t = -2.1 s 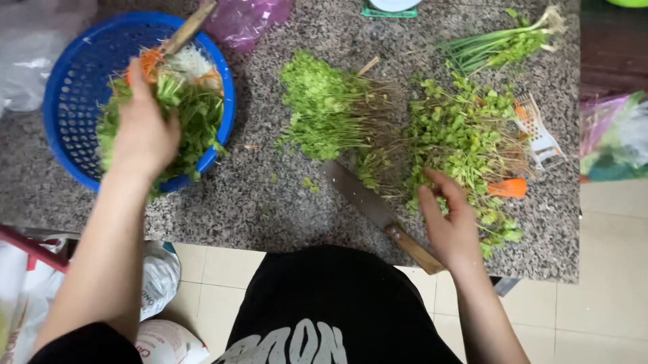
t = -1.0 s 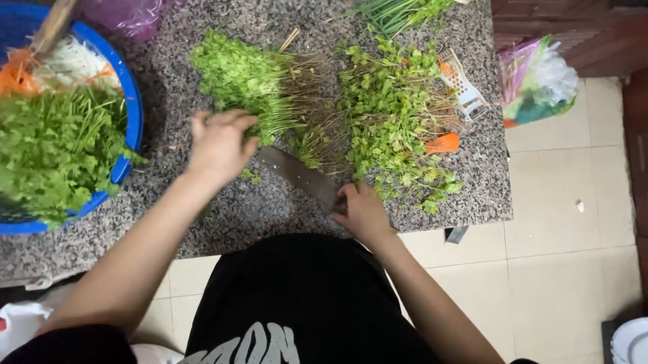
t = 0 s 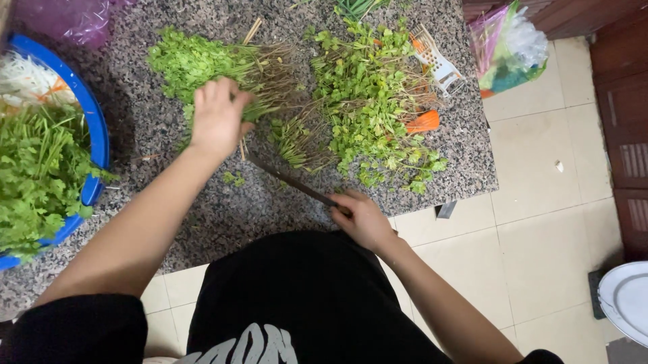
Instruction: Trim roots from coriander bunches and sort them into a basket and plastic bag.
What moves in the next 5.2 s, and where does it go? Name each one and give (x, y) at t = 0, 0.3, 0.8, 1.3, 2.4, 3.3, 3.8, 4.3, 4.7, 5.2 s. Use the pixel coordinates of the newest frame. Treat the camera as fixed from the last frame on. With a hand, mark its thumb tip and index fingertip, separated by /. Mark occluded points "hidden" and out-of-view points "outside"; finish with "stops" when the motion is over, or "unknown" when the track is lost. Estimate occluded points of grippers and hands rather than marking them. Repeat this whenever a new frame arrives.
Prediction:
wooden-handled kitchen knife: (316, 196) (328, 197) (318, 181) (349, 163) (338, 164) (269, 127) (275, 127) (328, 157) (330, 167) (324, 169)
coriander bunch: (248, 103) (231, 113) (231, 115) (231, 115) (234, 103) (189, 100) (153, 122) (274, 146) (281, 153) (276, 157)
clump of cut coriander roots: (296, 142) (296, 142) (298, 137) (343, 104) hidden hidden hidden hidden hidden hidden
left hand: (247, 126)/(250, 100) (273, 144)/(273, 139) (182, 112)/(184, 102) (0, 163)/(2, 153) (241, 120)/(233, 103) (192, 85)/(183, 95) (155, 86)/(173, 99) (268, 156)/(265, 145) (301, 157)/(275, 137) (289, 156)/(269, 144)
right hand: (334, 211)/(330, 198) (349, 215)/(343, 201) (327, 199)/(328, 188) (357, 182)/(359, 175) (348, 186)/(347, 180) (281, 148)/(286, 135) (287, 148)/(287, 139) (343, 184)/(346, 165) (342, 191)/(344, 177) (339, 192)/(339, 174)

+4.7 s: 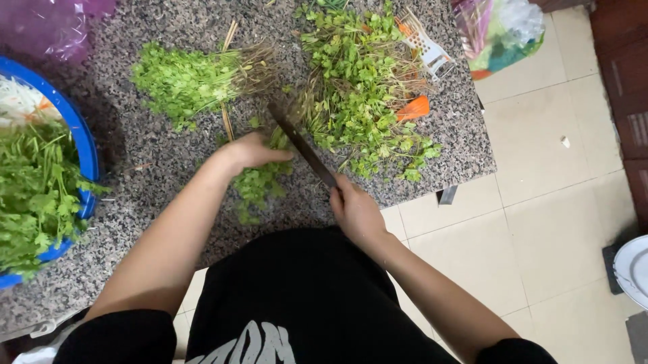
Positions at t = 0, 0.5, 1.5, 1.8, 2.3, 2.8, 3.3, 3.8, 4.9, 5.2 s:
wooden-handled kitchen knife: (319, 169) (313, 171) (334, 104) (327, 109) (312, 160) (302, 156) (332, 128) (339, 131) stops
coriander bunch: (271, 157) (267, 161) (296, 159) (292, 163) (278, 141) (247, 162) (255, 171) (273, 170) (309, 158) (295, 152)
left hand: (291, 160)/(266, 140) (280, 159)/(260, 148) (302, 168)/(306, 148) (304, 169)/(310, 164) (266, 154)/(268, 149) (278, 163)/(276, 151) (260, 162)/(273, 141) (258, 153)/(279, 136) (244, 181)/(248, 175) (263, 197)/(266, 195)
right hand: (333, 192)/(335, 177) (330, 194)/(330, 175) (313, 140)/(325, 140) (308, 142)/(320, 141) (328, 182)/(329, 167) (314, 182)/(320, 174) (343, 168)/(351, 140) (261, 207)/(302, 113) (337, 182)/(339, 171) (322, 191)/(326, 156)

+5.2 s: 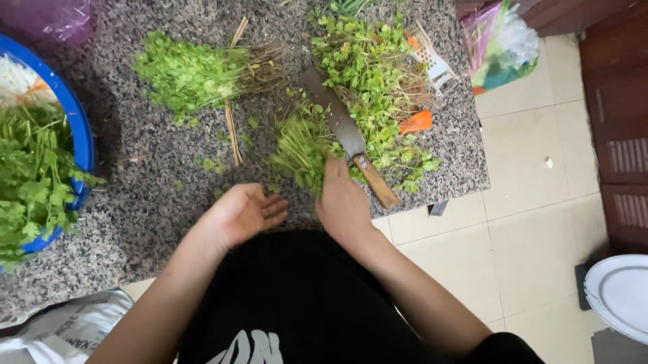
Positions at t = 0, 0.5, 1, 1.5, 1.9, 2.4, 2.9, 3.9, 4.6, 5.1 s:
coriander bunch: (302, 152) (298, 155) (284, 158) (292, 165) (290, 165) (277, 154) (292, 158) (308, 158) (313, 165) (326, 157)
left hand: (265, 194)/(267, 192) (275, 202)/(285, 196) (298, 173)/(305, 147) (280, 183)/(287, 156) (294, 172)/(297, 151) (286, 150)/(288, 124) (256, 183)/(244, 148) (235, 165)/(233, 160) (274, 188)/(288, 161) (243, 160)/(242, 148)
right hand: (326, 192)/(332, 157) (330, 184)/(329, 159) (303, 204)/(315, 156) (312, 168)/(313, 157) (313, 166)/(315, 155) (283, 189)/(297, 151) (329, 176)/(311, 163) (330, 170)/(321, 162) (343, 179)/(328, 159) (361, 170)/(347, 148)

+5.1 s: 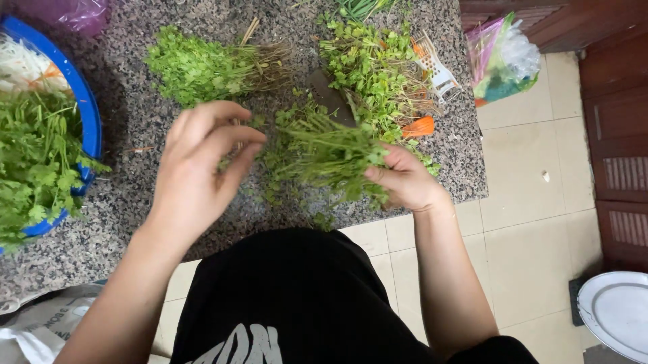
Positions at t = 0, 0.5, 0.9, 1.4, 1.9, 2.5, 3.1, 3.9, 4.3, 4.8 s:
wooden-handled kitchen knife: (342, 114) (342, 114) (342, 114) (342, 114) (342, 114) (342, 114) (342, 114) (342, 114) (342, 114) (348, 130)
coriander bunch: (332, 157) (394, 132) (320, 132) (203, 120) (227, 175) (197, 164) (247, 179) (254, 185) (279, 177) (148, 149)
left hand: (256, 152)/(257, 140) (328, 198)/(325, 124) (361, 183)/(316, 94) (199, 90)/(202, 82) (247, 157)/(252, 145) (210, 140)/(217, 136) (261, 158)/(269, 150) (269, 164)/(267, 157) (288, 152)/(295, 150) (165, 122)/(169, 119)
right hand: (366, 170)/(353, 149) (391, 141)/(371, 138) (323, 171)/(313, 142) (324, 152)/(318, 142) (304, 184)/(298, 179) (284, 180)/(293, 169) (304, 164)/(303, 165) (333, 164)/(329, 174) (319, 180)/(313, 188) (360, 152)/(352, 151)

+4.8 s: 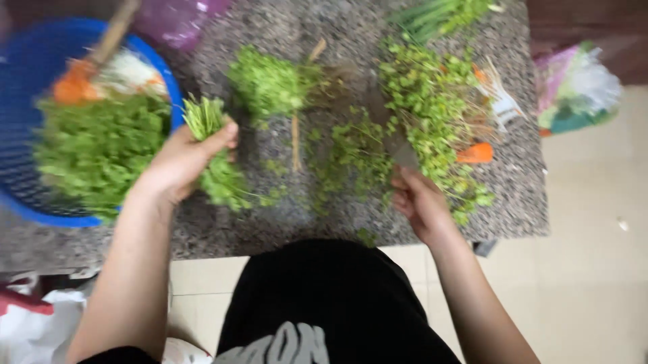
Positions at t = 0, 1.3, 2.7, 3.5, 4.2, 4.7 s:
wooden-handled kitchen knife: (400, 150) (403, 153) (389, 156) (417, 128) (372, 169) (364, 169)
coriander bunch: (281, 84) (281, 84) (258, 37) (287, 132) (282, 135) (279, 137)
straw tie: (296, 121) (296, 121) (333, 61) (325, 65) stops
coriander root and leaf trimmings: (352, 154) (352, 154) (378, 116) (377, 114) hidden hidden
left hand: (233, 130)/(235, 127) (182, 117)/(126, 51) (246, 69)/(223, 27) (307, 162)/(291, 116) (293, 155)/(288, 140) (293, 165)/(298, 150)
right hand: (407, 172)/(398, 170) (413, 202)/(424, 188) (415, 192)/(410, 176) (399, 188)/(411, 174) (377, 204)/(382, 188) (373, 203)/(378, 187)

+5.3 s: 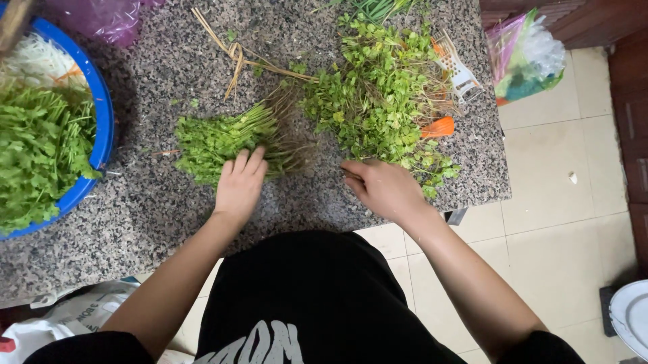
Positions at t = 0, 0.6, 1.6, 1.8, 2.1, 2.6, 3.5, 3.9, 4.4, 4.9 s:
wooden-handled kitchen knife: (344, 171) (318, 162) (301, 145) (312, 144) (352, 138) (332, 175) (327, 179) (321, 176) (277, 150) (277, 150)
coriander bunch: (231, 142) (221, 135) (216, 123) stops
small coriander bunch: hidden hidden (221, 195) (247, 163) (290, 141) (288, 146) (278, 181) (279, 185) (295, 201) (293, 191)
left hand: (255, 178)/(261, 162) (249, 171)/(258, 142) (230, 206)/(233, 172) (251, 177)/(245, 163) (295, 162)/(281, 127) (282, 158)/(273, 138) (278, 170)/(265, 151) (279, 178)/(297, 166) (302, 194)/(313, 183) (297, 216)/(305, 207)
right hand: (346, 179)/(343, 166) (337, 179)/(335, 166) (314, 161)/(316, 153) (328, 166)/(331, 156) (354, 180)/(363, 179) (345, 197)/(348, 186) (329, 190)/(331, 175) (337, 169)/(334, 151) (295, 157)/(311, 162) (305, 157)/(300, 153)

